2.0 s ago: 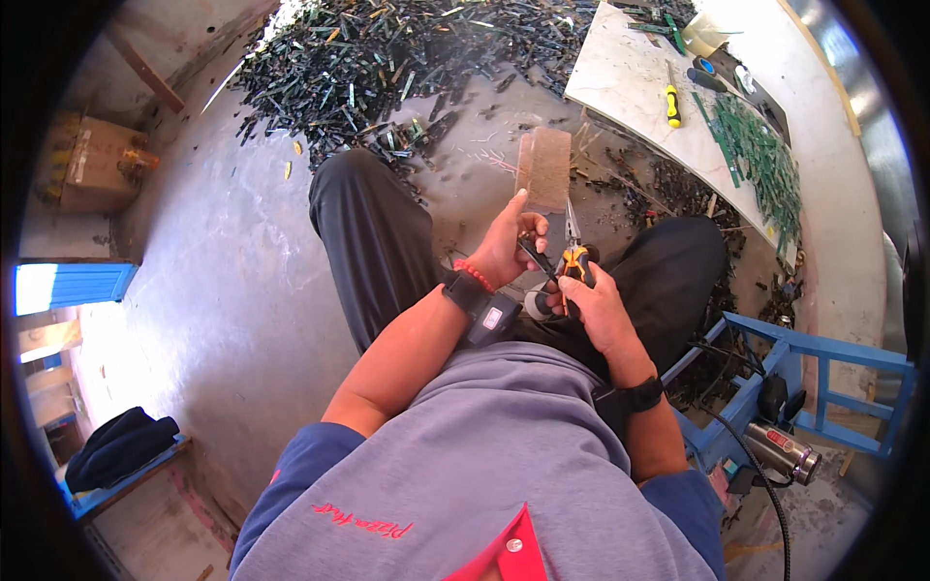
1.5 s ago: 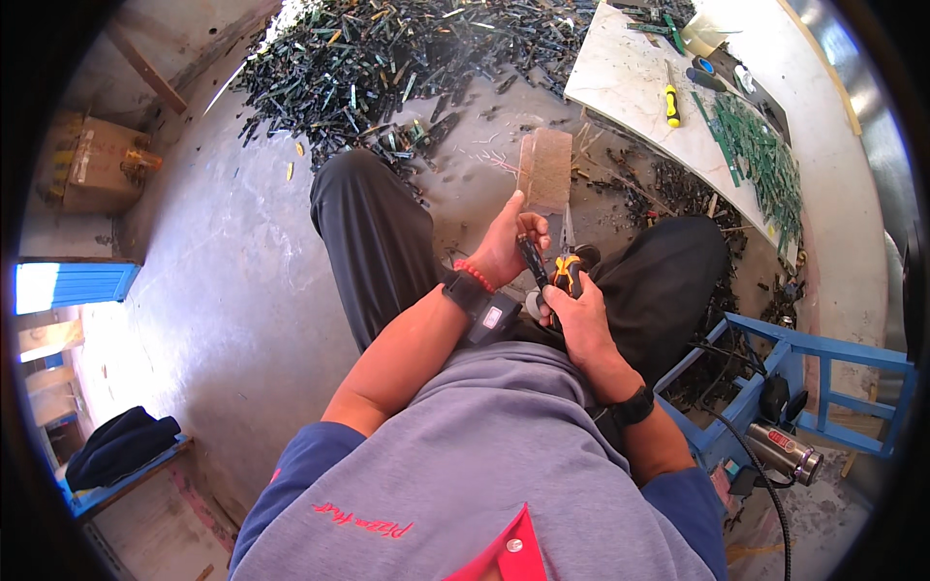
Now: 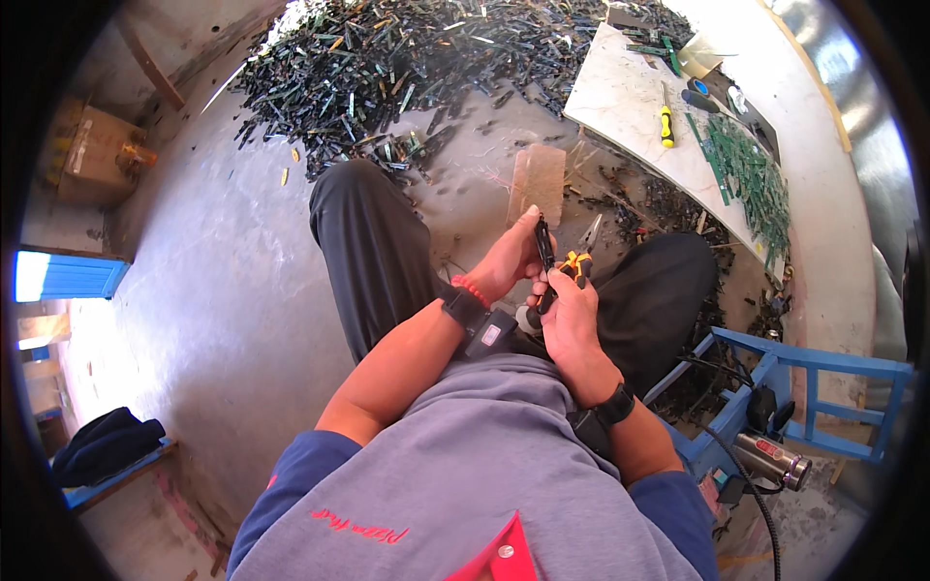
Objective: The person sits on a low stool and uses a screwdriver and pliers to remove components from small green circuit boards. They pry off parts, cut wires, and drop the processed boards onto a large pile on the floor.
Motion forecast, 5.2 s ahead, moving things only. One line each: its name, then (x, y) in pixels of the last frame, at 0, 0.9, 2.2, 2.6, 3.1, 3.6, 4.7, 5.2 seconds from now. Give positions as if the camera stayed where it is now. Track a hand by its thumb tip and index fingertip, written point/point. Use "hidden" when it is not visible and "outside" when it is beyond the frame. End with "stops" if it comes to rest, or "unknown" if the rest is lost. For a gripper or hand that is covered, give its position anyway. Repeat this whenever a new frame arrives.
orange and black needle-nose pliers: (578, 263) (582, 255) (575, 268) (570, 268) (566, 266) (557, 263) (593, 248) (601, 250)
narrow black and green circuit board: (545, 247) (531, 247) (535, 246) (533, 244) (532, 244) (537, 237) (528, 257) (518, 237)
left hand: (531, 208)/(549, 254) (527, 208)/(538, 251) (532, 218)/(542, 255) (526, 216)/(539, 254) (526, 217)/(538, 255) (529, 213)/(535, 256) (532, 229)/(533, 267) (515, 210)/(520, 249)
right hand: (553, 271)/(550, 270) (567, 268)/(570, 270) (568, 292)/(574, 276) (569, 296)/(580, 285) (562, 295)/(578, 285) (549, 290)/(569, 285) (611, 265)/(609, 246) (604, 277)/(601, 259)

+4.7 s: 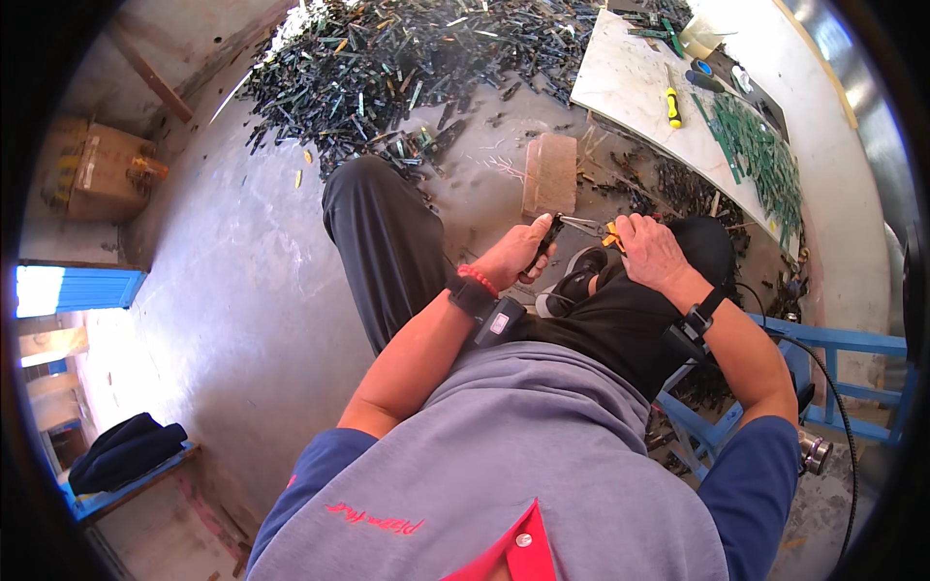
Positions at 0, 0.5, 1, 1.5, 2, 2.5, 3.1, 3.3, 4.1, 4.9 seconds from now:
orange and black needle-nose pliers: (609, 232) (617, 233) (572, 246) (569, 244) (561, 240) (573, 242) (608, 232) (582, 250) (563, 245) (561, 244)
narrow black and green circuit board: (545, 243) (534, 223) (538, 220) (538, 221) (542, 216) (542, 216) (524, 223) (526, 224) (536, 221) (548, 213)
left hand: (547, 215)/(550, 253) (530, 197)/(536, 236) (531, 196)/(541, 233) (531, 195)/(543, 233) (536, 199)/(541, 237) (539, 203)/(540, 242) (519, 198)/(528, 232) (521, 197)/(533, 232) (528, 197)/(540, 234) (546, 202)/(537, 232)
right hand: (627, 249)/(624, 229) (621, 261)/(617, 243) (576, 275)/(585, 253) (571, 273)/(584, 257) (561, 273)/(576, 261) (576, 272)/(588, 251) (614, 259)/(598, 245) (583, 279)/(575, 267) (563, 275)/(574, 259) (555, 277)/(562, 271)

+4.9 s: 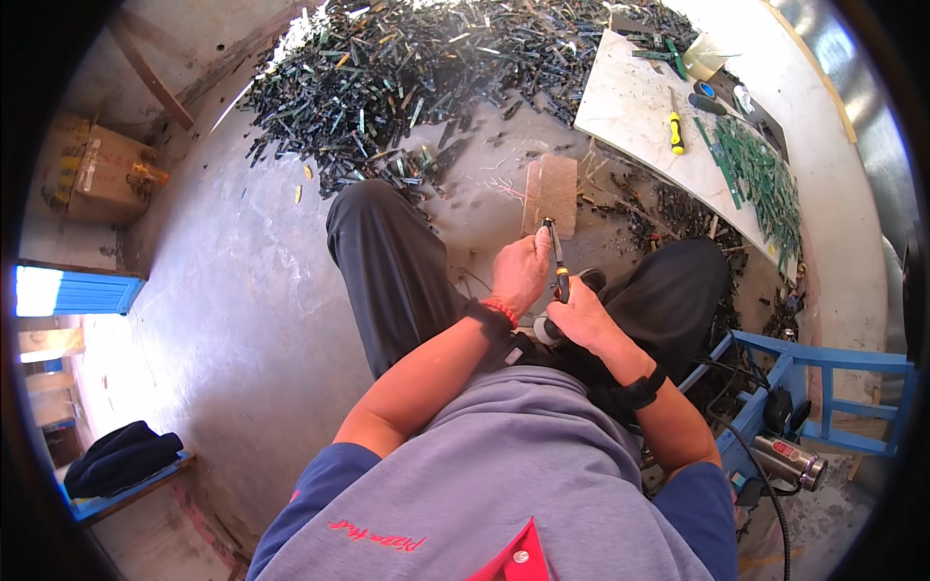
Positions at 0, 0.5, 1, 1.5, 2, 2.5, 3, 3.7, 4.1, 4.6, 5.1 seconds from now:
orange and black needle-nose pliers: (561, 270) (583, 266) (609, 258) (588, 261) (647, 215) (701, 171) stops
narrow black and green circuit board: (548, 240) (542, 253) (542, 259) (533, 254) (539, 250) (538, 255) (547, 249) (552, 260) (566, 299) (598, 280) (596, 256)
left hand: (546, 230)/(537, 258) (538, 235)/(542, 274) (539, 240)/(538, 276) (532, 229)/(538, 262) (535, 230)/(542, 265) (535, 231)/(542, 266) (542, 229)/(549, 265) (553, 241)/(554, 279) (564, 276)/(563, 315) (581, 295)/(567, 329) (569, 277)/(564, 308)
right hand: (554, 304)/(561, 297) (598, 281)/(601, 267) (618, 286)/(619, 270) (590, 286)/(582, 279) (632, 229)/(648, 213) (693, 180)/(712, 189) (629, 223)/(638, 209) (540, 291)/(550, 258) (557, 321)/(566, 290) (606, 299)/(603, 278) (607, 275)/(596, 261)

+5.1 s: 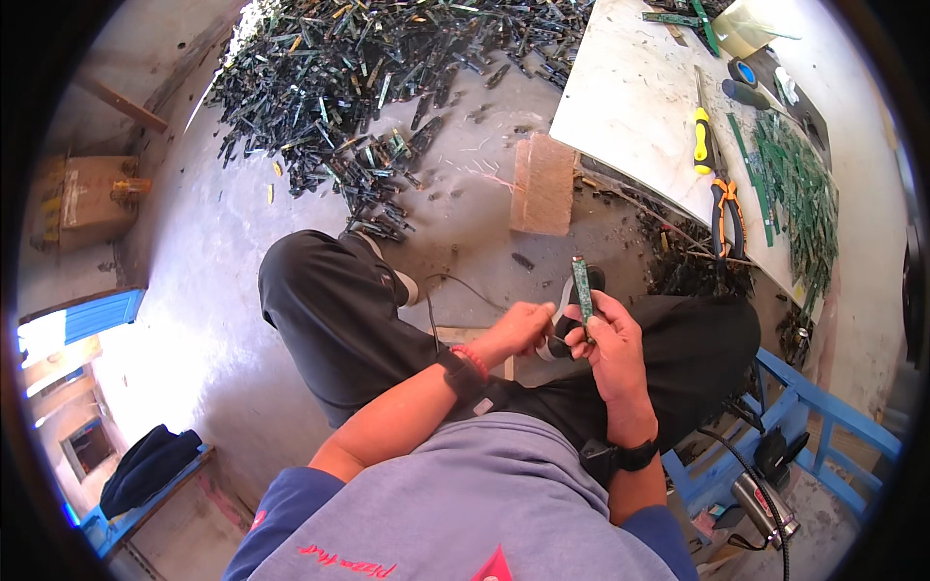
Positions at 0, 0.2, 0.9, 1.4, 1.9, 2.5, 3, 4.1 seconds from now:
narrow black and green circuit board: (583, 290) (573, 290) (529, 298) (538, 288) (538, 281) (539, 281) (537, 284) (545, 292)
left hand: (553, 301)/(546, 336) (531, 274)/(538, 309) (500, 251)/(517, 296) (503, 256)/(511, 297) (499, 256)/(509, 295) (503, 260)/(503, 298) (509, 266)/(502, 299) (516, 273)/(510, 315)
right hand: (593, 316)/(582, 295) (585, 311)/(571, 291) (550, 319)/(527, 300) (583, 295)/(563, 281) (569, 287)/(554, 276) (572, 284)/(556, 276) (576, 291)/(556, 283) (576, 290)/(565, 280)

